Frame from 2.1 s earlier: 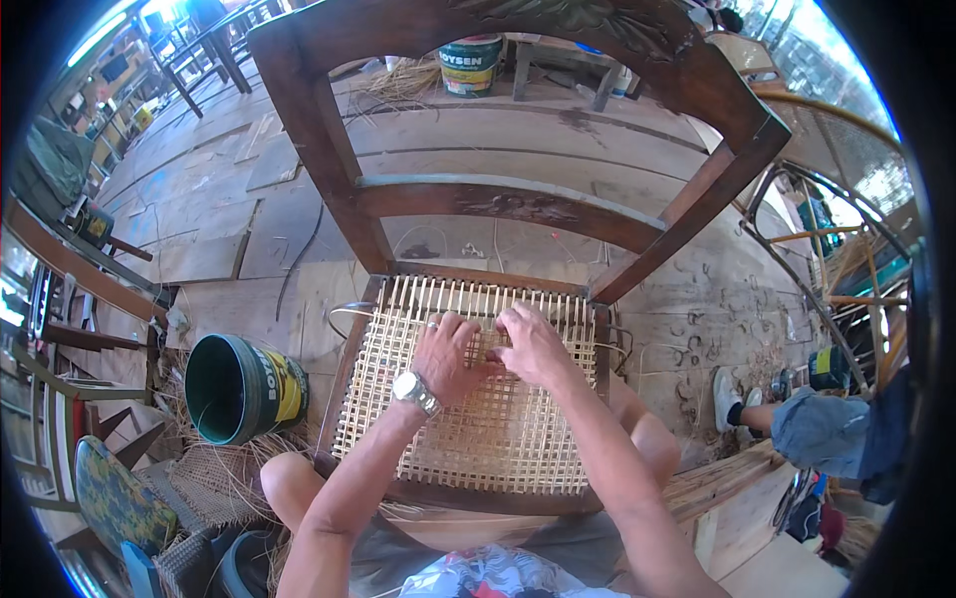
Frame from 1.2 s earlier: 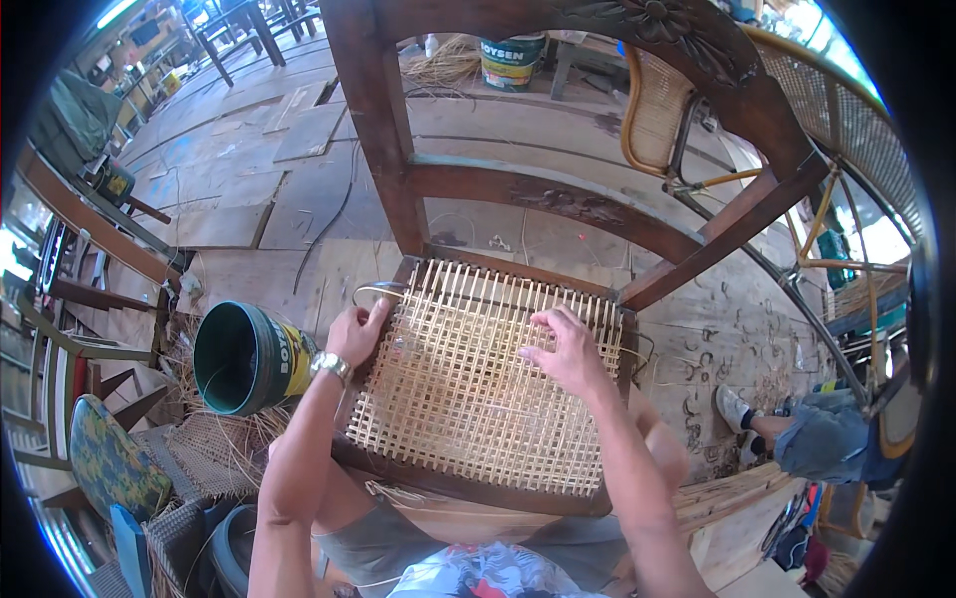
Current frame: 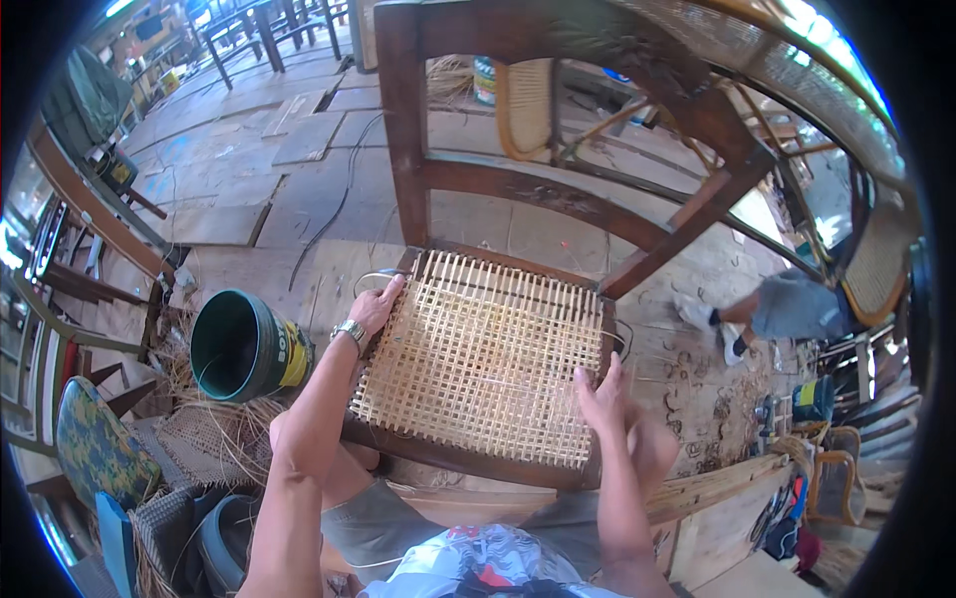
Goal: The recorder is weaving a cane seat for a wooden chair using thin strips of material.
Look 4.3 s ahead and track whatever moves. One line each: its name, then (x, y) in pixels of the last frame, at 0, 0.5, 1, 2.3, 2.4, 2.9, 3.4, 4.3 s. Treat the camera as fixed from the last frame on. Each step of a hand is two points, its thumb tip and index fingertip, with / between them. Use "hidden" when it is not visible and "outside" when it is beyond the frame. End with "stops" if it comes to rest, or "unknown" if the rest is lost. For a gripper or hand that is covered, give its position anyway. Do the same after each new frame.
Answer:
wooden chair with cane seat: (490, 321) (495, 342) (490, 331) (490, 317) stops
long thin cane strip: hidden hidden hidden (648, 362) (600, 451) (682, 400) (307, 439) (565, 472)
left hand: (400, 279)/(390, 303) (374, 318)/(371, 340) (366, 312)/(363, 315) (351, 337)/(344, 310) (574, 466)/(577, 399) (389, 356)/(381, 354) unknown
right hand: (575, 370)/(608, 355) (585, 373)/(593, 355) (612, 341)/(621, 330) (716, 405)/(717, 406) (611, 451)/(614, 449) (750, 424)/(752, 427) (529, 484)/(533, 478) (589, 478)/(589, 472)

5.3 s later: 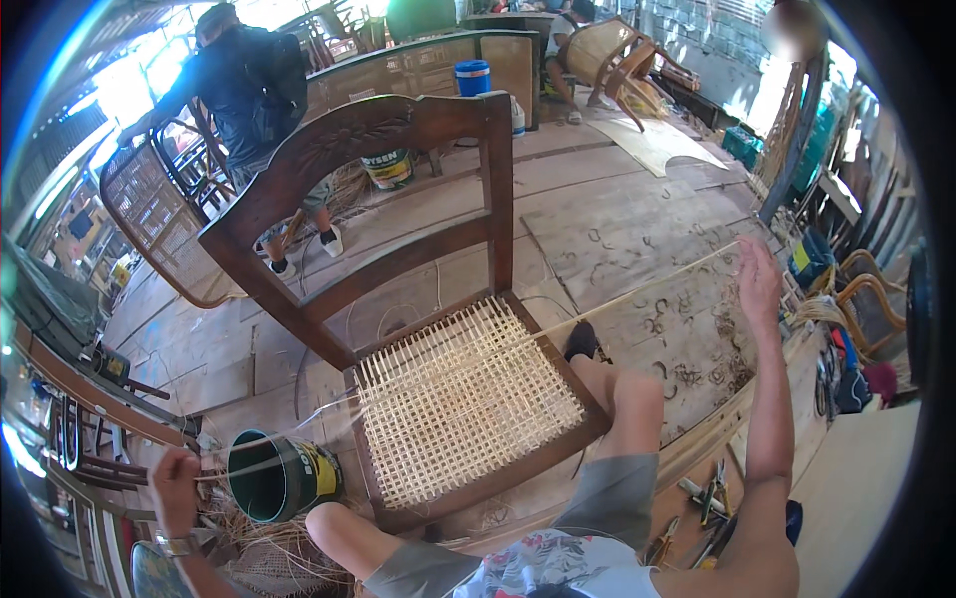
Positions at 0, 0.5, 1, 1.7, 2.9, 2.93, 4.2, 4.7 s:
long thin cane strip: (485, 353) (478, 374) (483, 417) (319, 591) (438, 554) (437, 555) (425, 490) (410, 491)
blue sponge: hidden hidden hidden hidden hidden hidden (254, 476) (240, 450)
left hand: (192, 461)/(191, 465) (159, 473)/(159, 483) (138, 516)/(161, 522) unknown
right hand: (746, 250)/(741, 243) (738, 254)/(738, 236) (740, 260)/(737, 256) (626, 267)/(617, 261) (531, 422)/(544, 410) (529, 427)/(543, 417) (551, 466)/(553, 462) (495, 382)/(499, 378)

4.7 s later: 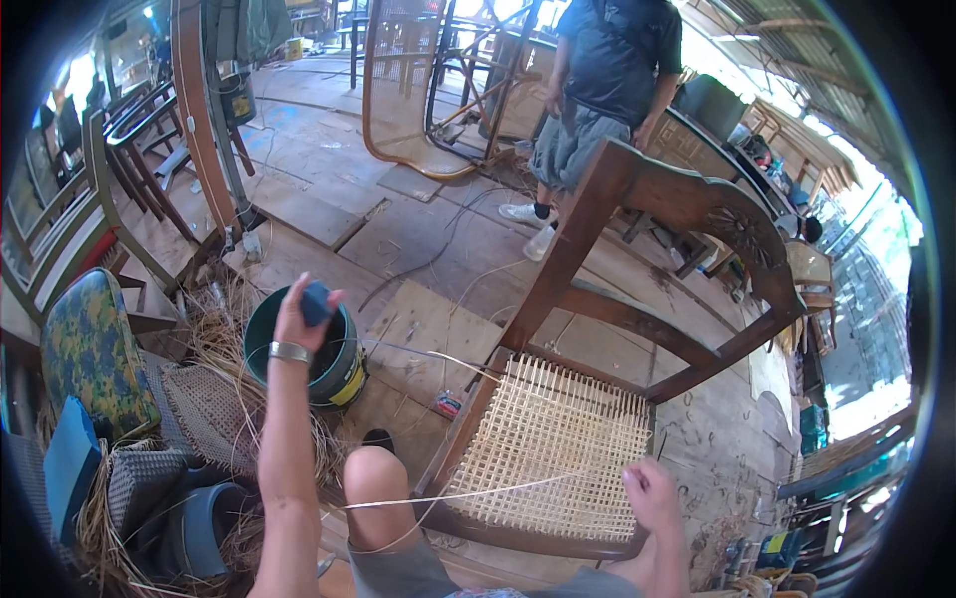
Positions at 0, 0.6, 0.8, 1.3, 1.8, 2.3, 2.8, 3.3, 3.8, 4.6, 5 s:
long thin cane strip: (463, 495) (626, 429) (626, 441) (608, 341) (516, 360) (633, 428) (576, 438) (508, 388) (486, 432) (516, 527) (511, 518)
blue sponge: (315, 303) (599, 425) (572, 432) (552, 387) (653, 428) (575, 442) (619, 436) (698, 407) (597, 438) (657, 402) (472, 377)
left hand: (306, 276)/(317, 281) (633, 426)/(619, 425) (595, 453)/(577, 434) (570, 342)/(563, 373) (515, 359)/(519, 368) (584, 412)/(577, 397) (541, 447)/(534, 439) (339, 347)/(331, 354) (349, 398)/(333, 401) (297, 265)/(306, 265) (328, 274)/(334, 272)
right hand: (627, 475)/(628, 473) (619, 440)/(622, 439) (659, 443)/(660, 445) (613, 440)/(655, 392) (655, 436)/(666, 413) (568, 433)/(563, 425) (640, 423)/(633, 427) (712, 409)/(702, 395) (592, 456)/(594, 430) (651, 405)/(662, 403) (470, 393)/(474, 379)

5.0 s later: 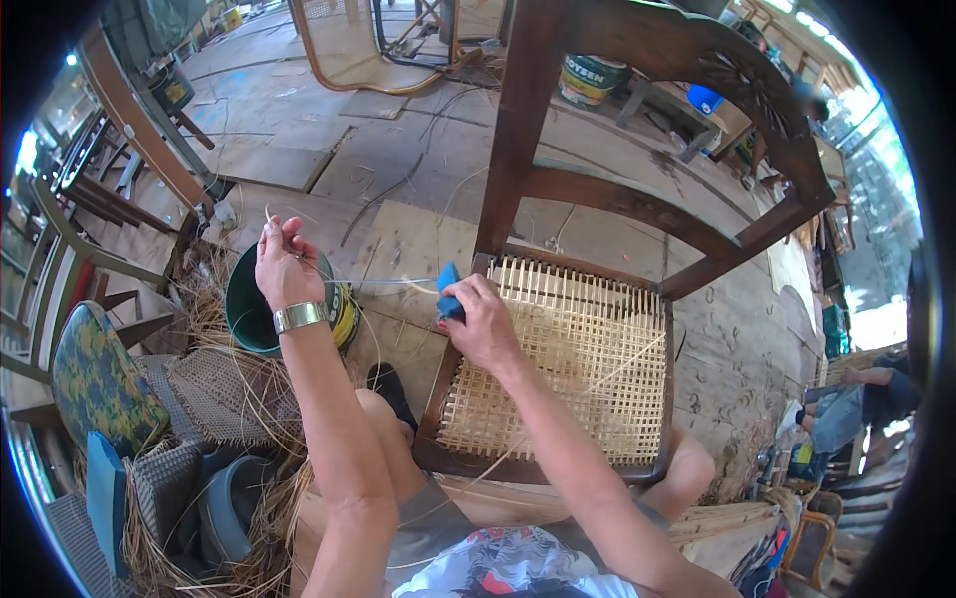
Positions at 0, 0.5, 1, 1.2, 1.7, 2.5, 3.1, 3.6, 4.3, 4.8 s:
long thin cane strip: (515, 448) (343, 345) (335, 179) (351, 177) (379, 178) (361, 192) (387, 193) (627, 465) (686, 428) (650, 401)
blue sponge: (450, 293) (504, 295) (534, 327) (491, 413) (607, 430) (537, 286) (648, 302) (498, 405) (508, 407) (508, 407)
left hand: (268, 223)/(275, 219) (373, 190)/(373, 182) (302, 198)/(307, 194) (329, 206)/(333, 201) (359, 205)/(364, 206) (354, 212)/(357, 213) (365, 218)/(367, 218) (273, 196)/(272, 185) (495, 335)/(494, 335) (444, 269)/(445, 259)
right hand: (450, 312)/(451, 296) (504, 282)/(509, 281) (535, 342)/(540, 326) (506, 421)/(501, 405) (608, 435)/(617, 423) (544, 284)/(552, 271) (652, 305)/(658, 295) (510, 428)/(520, 402) (689, 395)/(685, 392) (742, 397)/(741, 397)

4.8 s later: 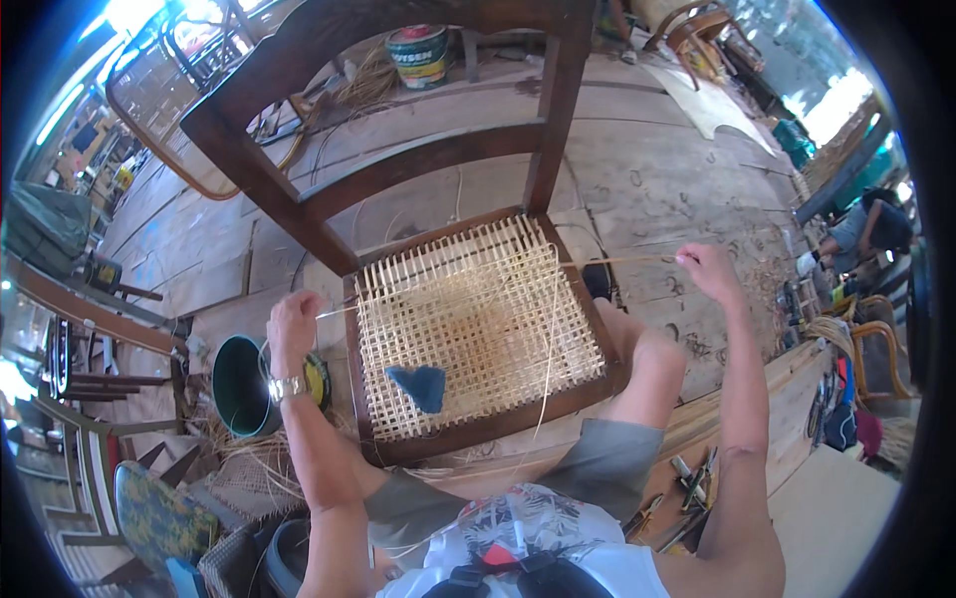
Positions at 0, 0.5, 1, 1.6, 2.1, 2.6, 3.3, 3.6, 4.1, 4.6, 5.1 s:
long thin cane strip: (556, 321) (498, 381) (484, 394) (410, 467) (418, 472) (289, 400) (543, 410) (490, 444) (529, 340) (503, 376) (512, 365)
small metal knife: hidden hidden hidden hidden hidden (327, 540) (304, 493) (292, 463) (613, 342) (574, 334) (604, 321)
left hand: (320, 309)/(320, 301) (409, 304)/(413, 307) (288, 291)/(296, 291) (318, 270)/(323, 261) (313, 276)/(316, 267) (287, 430)/(289, 422) (344, 531)/(341, 529) (254, 453)/(252, 450) (504, 360)/(514, 366) (476, 406)/(475, 400) (500, 407)/(507, 405)
right hand: (679, 263)/(681, 263) (520, 265)/(521, 267) (490, 267)/(497, 270) (740, 455)/(747, 454) (638, 537)/(639, 546) (734, 329)/(736, 325) (618, 383)/(617, 377) (512, 396)/(514, 351) (594, 350)/(576, 355) (518, 355)/(516, 346) (560, 314)/(558, 306)

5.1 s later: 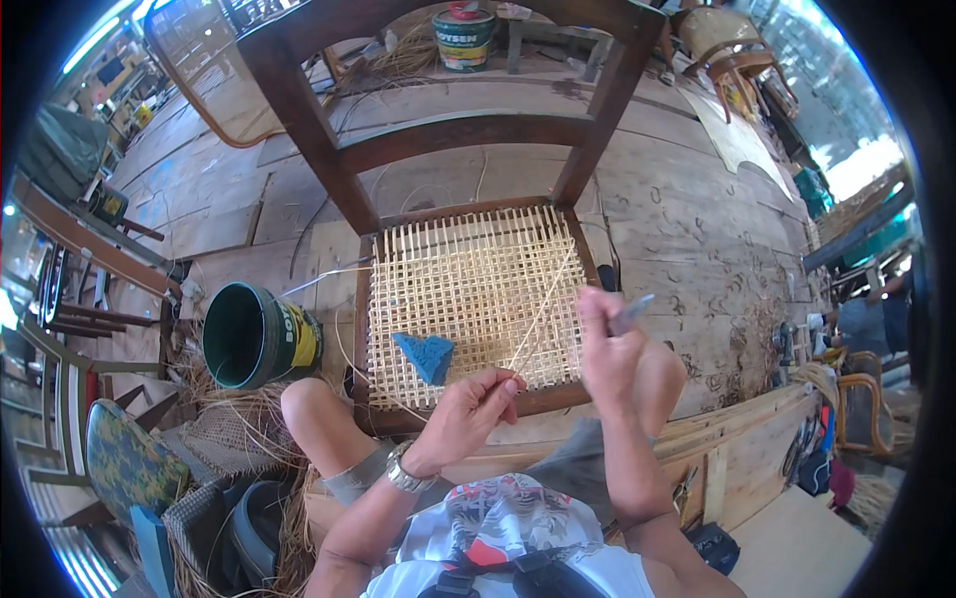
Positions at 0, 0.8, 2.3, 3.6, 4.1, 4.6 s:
long thin cane strip: (530, 344) (482, 367) (499, 406) (521, 246) (454, 431) (461, 434)
small metal knife: (629, 314) (547, 337) hidden (610, 215) (575, 215) (591, 207)
left hand: (512, 385)/(517, 385) (473, 388)/(488, 393) (505, 228)/(499, 228) (504, 255)/(499, 257) (378, 269)/(378, 269) (280, 276)/(282, 277)
right hand: (586, 301)/(583, 293) (515, 333)/(526, 338) (626, 224)/(627, 229) (611, 218)/(617, 224) (584, 230)/(582, 228) (600, 225)/(600, 221)

